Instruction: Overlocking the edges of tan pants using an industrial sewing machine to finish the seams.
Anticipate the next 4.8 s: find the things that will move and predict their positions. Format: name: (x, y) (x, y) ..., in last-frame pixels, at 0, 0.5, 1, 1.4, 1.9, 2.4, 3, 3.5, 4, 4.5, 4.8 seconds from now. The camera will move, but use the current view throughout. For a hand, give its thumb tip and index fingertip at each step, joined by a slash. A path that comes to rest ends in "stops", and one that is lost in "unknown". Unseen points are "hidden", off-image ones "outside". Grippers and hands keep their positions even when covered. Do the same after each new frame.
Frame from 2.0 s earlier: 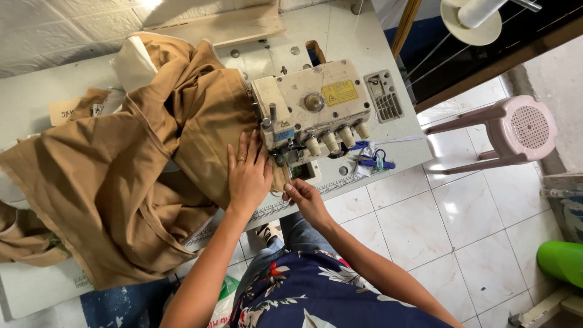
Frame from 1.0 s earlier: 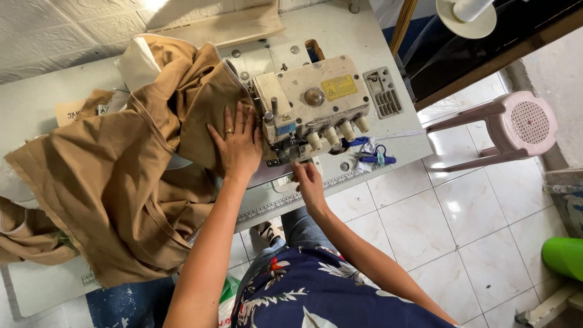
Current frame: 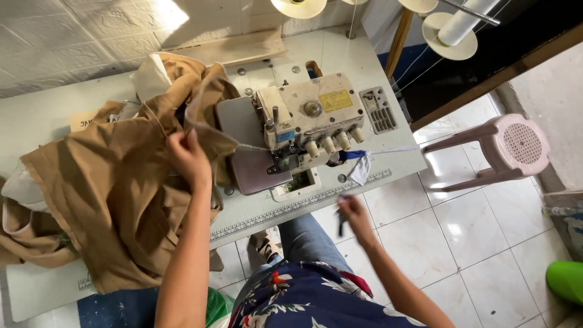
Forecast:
tan pants with white pocket lining: (137, 182) (127, 204) (123, 197) (128, 194) (123, 196) outside (143, 238) (151, 235) (153, 239) (134, 260) (142, 242)
blue thread snips: (342, 219) (258, 206) (262, 206) (374, 187) (375, 182) stops
left hand: (191, 131)/(185, 136) (198, 195)/(193, 203) (182, 200)/(179, 206) (76, 232)/(75, 223) outside outside (228, 260)/(235, 243) (254, 157)/(249, 133) (263, 214)/(254, 213) (231, 255)/(223, 255) (271, 206)/(262, 202)
right hand: (335, 199)/(337, 194) (249, 178)/(242, 192) (251, 183)/(243, 189) (360, 188)/(367, 184) (331, 211)/(330, 199) (291, 223)/(285, 220) (284, 205)/(270, 201) (262, 217)/(271, 222) (273, 218)/(272, 219) (260, 247)/(249, 242) (280, 227)/(270, 229)

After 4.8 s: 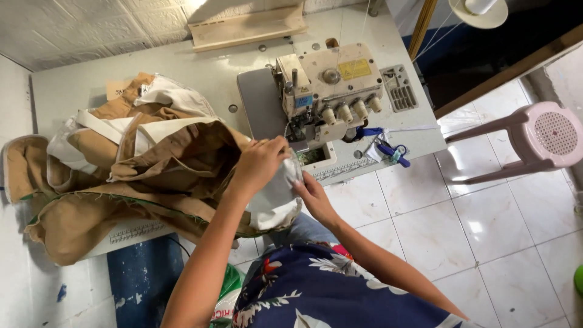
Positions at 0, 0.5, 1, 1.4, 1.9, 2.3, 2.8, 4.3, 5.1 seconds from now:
tan pants with white pocket lining: (173, 182) (176, 173) (177, 172) (181, 169) (183, 173) (181, 175) (181, 178) (187, 174) (188, 171)
left hand: (291, 155)/(282, 151) (288, 140)/(284, 137) (290, 133)/(289, 138) (287, 131)/(286, 133) (290, 135)/(290, 133) (291, 133)/(289, 134) (290, 135)/(289, 137) (289, 122)/(288, 122) (279, 99)/(279, 98)
right hand: (298, 178)/(288, 182) (309, 161)/(303, 170) (304, 147)/(301, 158) (302, 136)/(301, 150) (301, 136)/(301, 152) (304, 141)/(305, 158) (308, 177)/(308, 182) (308, 174)/(308, 179) (303, 167)/(309, 172)

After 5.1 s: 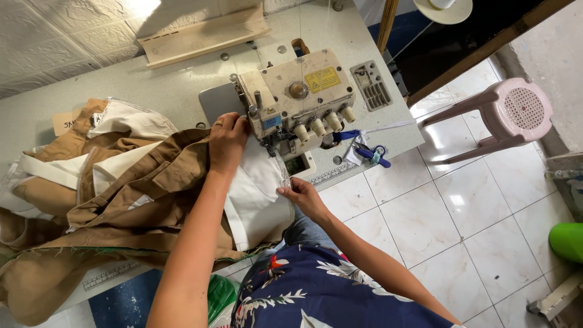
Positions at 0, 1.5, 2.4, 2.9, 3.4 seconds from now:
tan pants with white pocket lining: (155, 214) (161, 200) (151, 185) (153, 195) (189, 194)
left hand: (246, 123)/(245, 122) (247, 121)/(243, 104) (221, 99)/(212, 83) (193, 240)/(185, 244) (306, 262)/(297, 266)
right hand: (281, 190)/(288, 194) (282, 195)/(288, 201) (278, 167)/(281, 177) (235, 218)/(230, 216) (294, 199)/(284, 203)

